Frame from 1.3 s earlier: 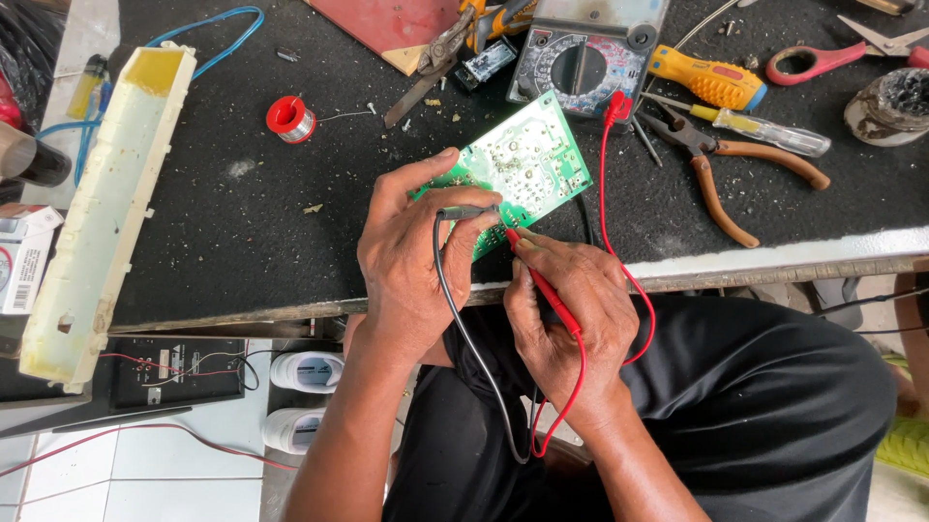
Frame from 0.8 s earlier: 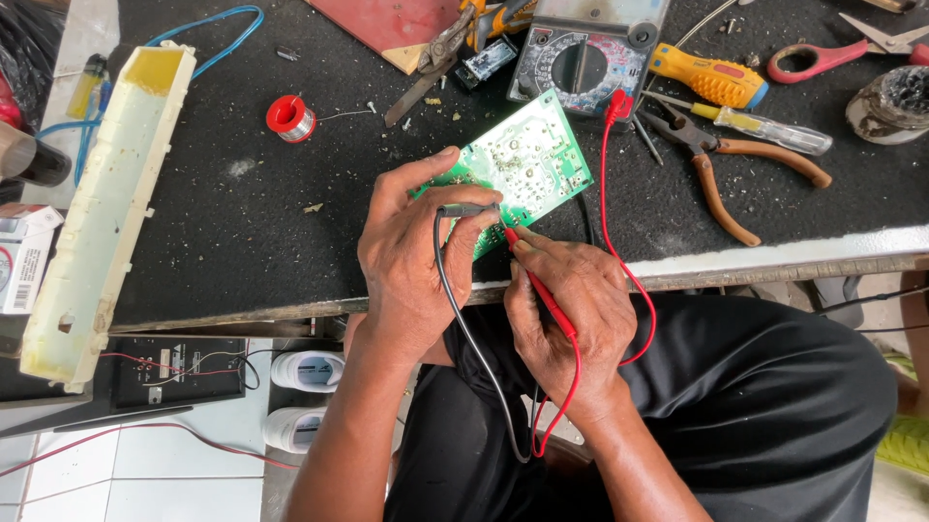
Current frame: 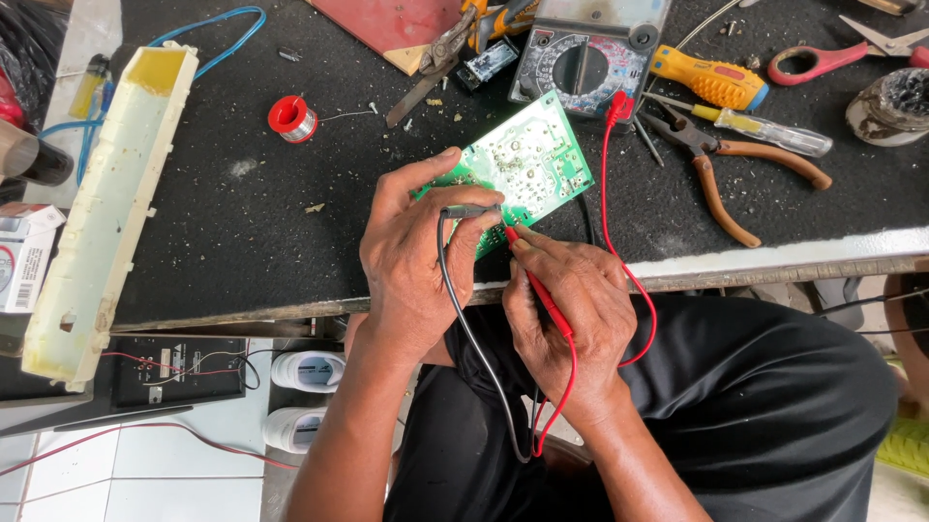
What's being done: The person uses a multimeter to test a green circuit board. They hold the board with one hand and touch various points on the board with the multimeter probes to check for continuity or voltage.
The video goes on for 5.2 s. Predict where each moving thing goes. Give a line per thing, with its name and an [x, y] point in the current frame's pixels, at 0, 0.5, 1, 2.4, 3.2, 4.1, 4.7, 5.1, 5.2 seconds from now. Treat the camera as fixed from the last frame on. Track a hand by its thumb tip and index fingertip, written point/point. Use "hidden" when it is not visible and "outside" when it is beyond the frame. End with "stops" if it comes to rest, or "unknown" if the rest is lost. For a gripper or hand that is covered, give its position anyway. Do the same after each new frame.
green circuit board: [512, 171] [512, 171] [492, 183] [487, 199] [489, 196] stops
black multimeter probe: [469, 212] [469, 210] [467, 209] [431, 197] [431, 196] [439, 213] [445, 217] stops
red multimeter probe: [539, 286] [538, 286] [536, 288] [533, 300] [531, 309] [535, 312] [541, 310] [543, 304] [543, 303]
left hand: [484, 205]/[493, 200] [486, 205]/[492, 200] [481, 209]/[476, 214] [453, 210]/[468, 196] [455, 208]/[471, 196] [464, 225]/[472, 221] [465, 226]/[474, 226] stops
right hand: [516, 264]/[515, 258] [514, 264]/[515, 258] [518, 261]/[512, 261] [514, 275]/[509, 271] [510, 290]/[507, 282] [514, 294]/[512, 287] [524, 288]/[518, 281] [526, 279]/[520, 276] [527, 278]/[520, 275]

